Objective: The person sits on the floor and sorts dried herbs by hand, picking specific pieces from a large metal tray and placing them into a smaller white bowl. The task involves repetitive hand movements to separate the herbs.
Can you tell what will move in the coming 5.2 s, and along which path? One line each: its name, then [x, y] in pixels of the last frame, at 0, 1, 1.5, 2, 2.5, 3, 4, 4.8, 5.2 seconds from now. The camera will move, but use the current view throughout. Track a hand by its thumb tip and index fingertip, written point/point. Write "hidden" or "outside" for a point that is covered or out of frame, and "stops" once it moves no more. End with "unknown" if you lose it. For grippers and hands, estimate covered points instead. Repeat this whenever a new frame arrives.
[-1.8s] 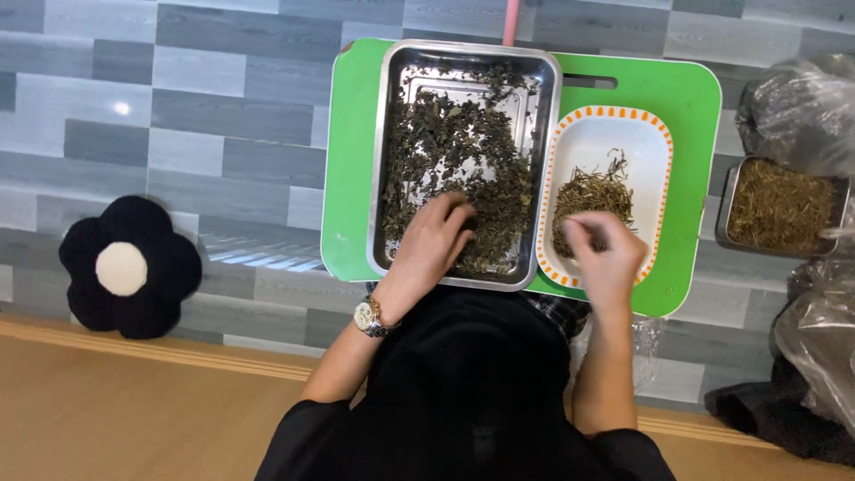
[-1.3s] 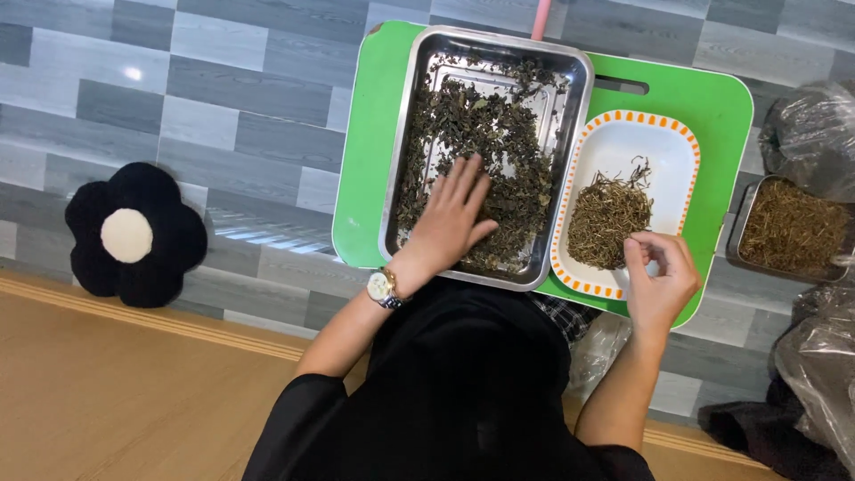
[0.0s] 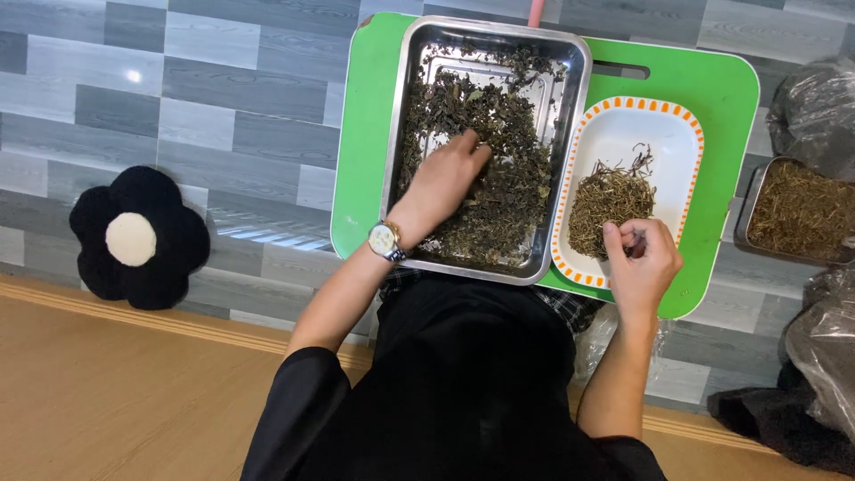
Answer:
left hand: [469, 166]/[480, 158] [470, 159]/[445, 117] [491, 159]/[460, 118] [466, 158]/[430, 118] [420, 120]/[418, 108] [438, 129]/[451, 105] [452, 117]/[467, 104] [436, 183]/[464, 169] [482, 115]/[487, 96]

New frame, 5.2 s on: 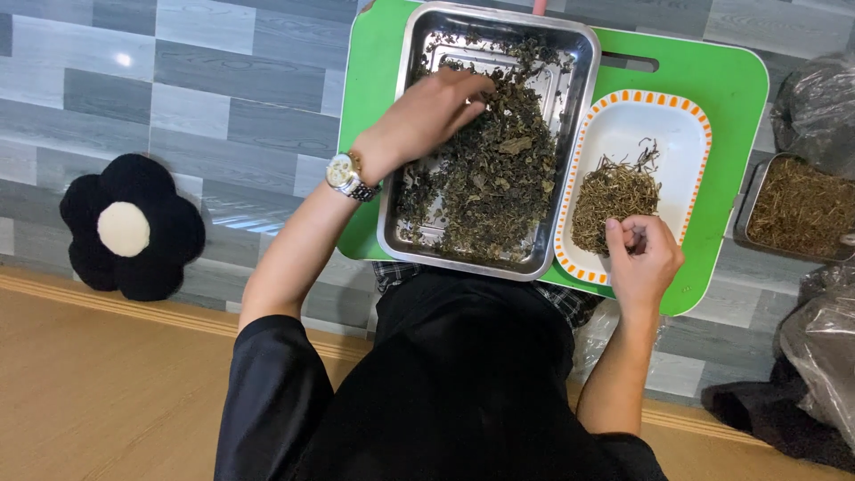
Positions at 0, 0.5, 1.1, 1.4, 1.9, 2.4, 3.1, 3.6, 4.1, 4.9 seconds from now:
left hand: [483, 108]/[488, 88] [450, 159]/[459, 112] [467, 133]/[481, 121] [499, 118]/[487, 96] [464, 222]/[493, 187] [490, 119]/[498, 110] [475, 180]/[492, 132] [468, 116]/[485, 114] [478, 255]/[519, 222] [476, 197]/[506, 197]

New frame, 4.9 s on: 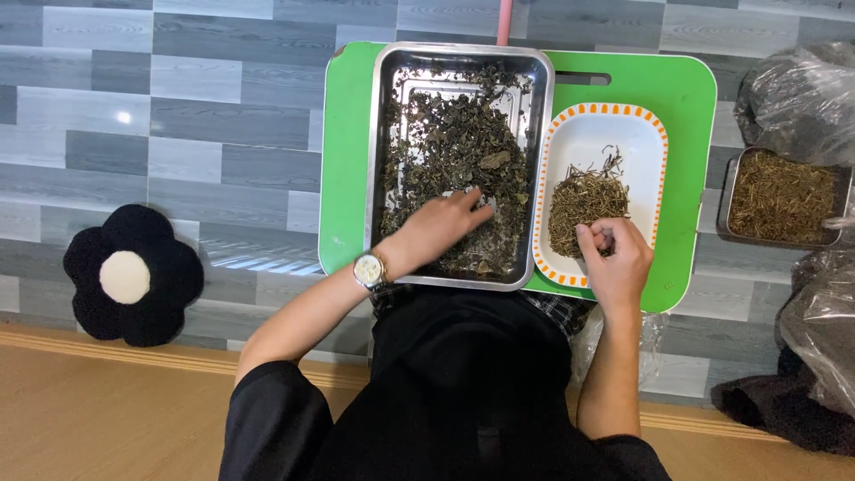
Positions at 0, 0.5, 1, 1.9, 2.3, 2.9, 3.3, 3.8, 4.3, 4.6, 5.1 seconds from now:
left hand: [458, 212]/[486, 210] [464, 176]/[478, 171] [456, 154]/[468, 144] [443, 227]/[471, 219] [432, 212]/[435, 188] [430, 207]/[425, 201] [431, 222]/[426, 214] [433, 229]/[429, 219] stops
right hand: [581, 225]/[593, 236] [579, 227]/[591, 236] [579, 227]/[590, 236] [579, 225]/[590, 235] [578, 228]/[589, 231] [491, 216]/[494, 208] [475, 222]/[478, 214] [451, 231]/[455, 225] stops

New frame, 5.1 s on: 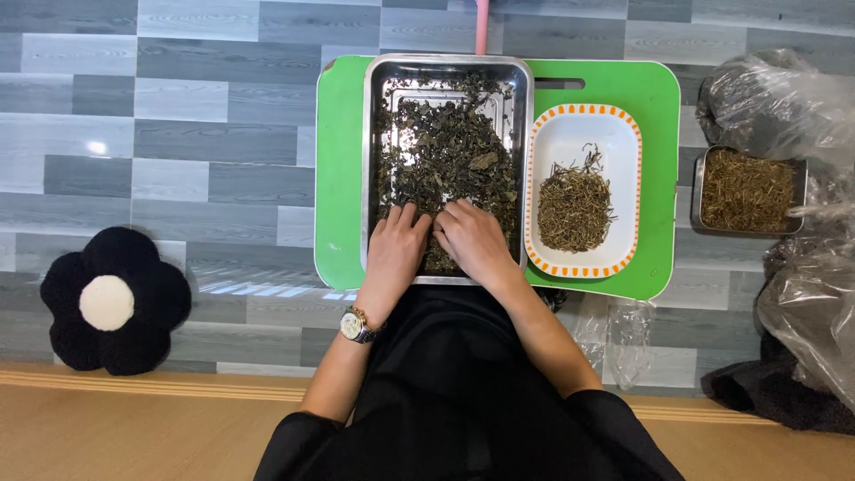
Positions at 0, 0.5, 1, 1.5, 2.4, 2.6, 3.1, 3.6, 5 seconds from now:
left hand: [424, 229]/[423, 230] [435, 225]/[432, 231] [449, 230]/[454, 217] [460, 231]/[466, 225] [437, 228]/[434, 226] [452, 240]/[452, 231] [461, 225]/[480, 220] [461, 225]/[468, 221] [457, 195]/[458, 188]
right hand: [440, 229]/[446, 230] [448, 221]/[456, 228] [455, 228]/[456, 232] [465, 226]/[466, 227] [584, 215]/[582, 215] [596, 223]/[598, 218] [575, 220]/[576, 219] [487, 251]/[489, 246] [482, 204]/[483, 196]

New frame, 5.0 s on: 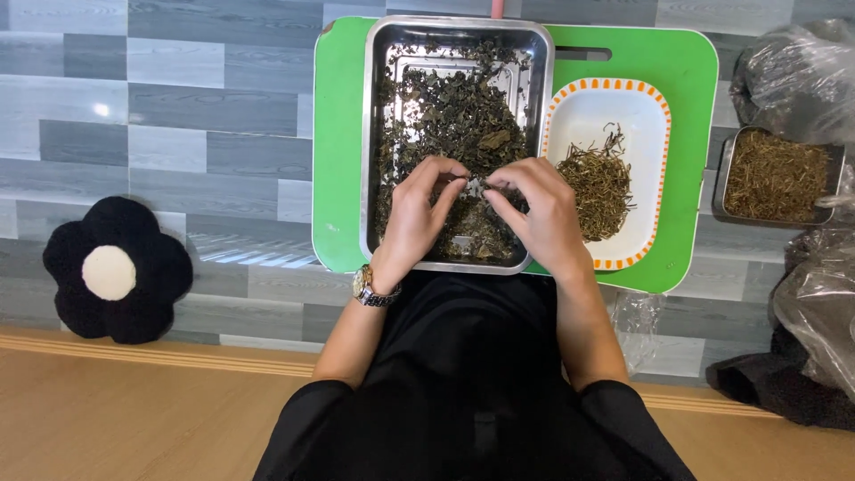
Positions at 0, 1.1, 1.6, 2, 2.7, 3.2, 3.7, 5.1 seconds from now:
left hand: [463, 179]/[465, 171] [476, 197]/[480, 183] [464, 184]/[468, 178] [443, 174]/[445, 169] [474, 216]/[477, 202] [475, 211]/[473, 207] [482, 205]/[488, 206] [413, 200]/[412, 194]
right hand: [490, 189]/[491, 180] [487, 193]/[483, 196] [501, 196]/[500, 198] [575, 197]/[578, 201] [593, 196]/[598, 203] [559, 204]/[567, 207] [486, 203]/[487, 196] [602, 200]/[605, 196]

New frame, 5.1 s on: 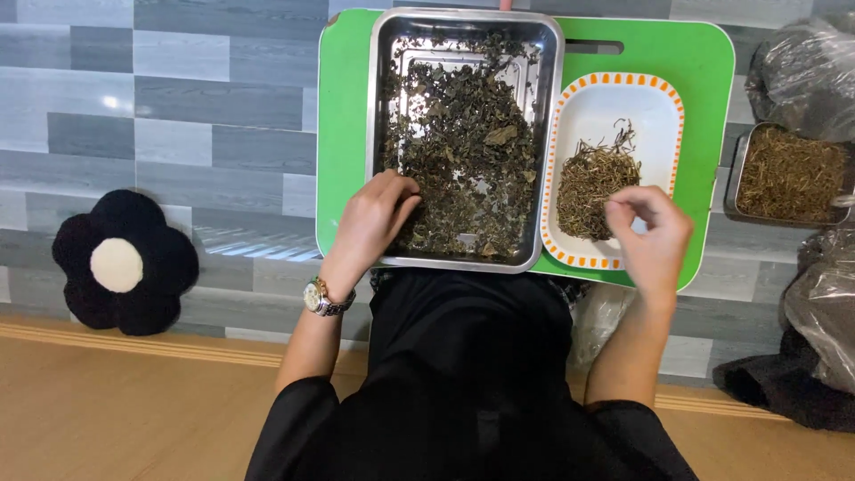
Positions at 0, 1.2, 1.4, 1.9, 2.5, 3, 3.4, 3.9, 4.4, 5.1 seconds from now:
green lap table: [522, 144] [522, 144] [522, 144] [522, 144] [522, 144] [522, 144] [522, 144] [522, 144] [522, 144] [518, 177]
left hand: [416, 198]/[414, 192] [429, 214]/[434, 206] [428, 212]/[435, 204] [430, 221]/[445, 210] [436, 216]/[450, 203] [467, 205]/[478, 197] [480, 182]/[487, 172] [478, 183]/[483, 175] [338, 192]/[310, 174] [344, 194]/[312, 177]
right hand: [608, 201]/[611, 197] [579, 204]/[579, 204] [575, 204]/[577, 204] [568, 210]/[570, 208] [536, 221]/[539, 218] [474, 205]/[471, 197] [496, 177]/[492, 174] [496, 178]/[490, 174] [691, 209]/[710, 195] [691, 220]/[700, 224]

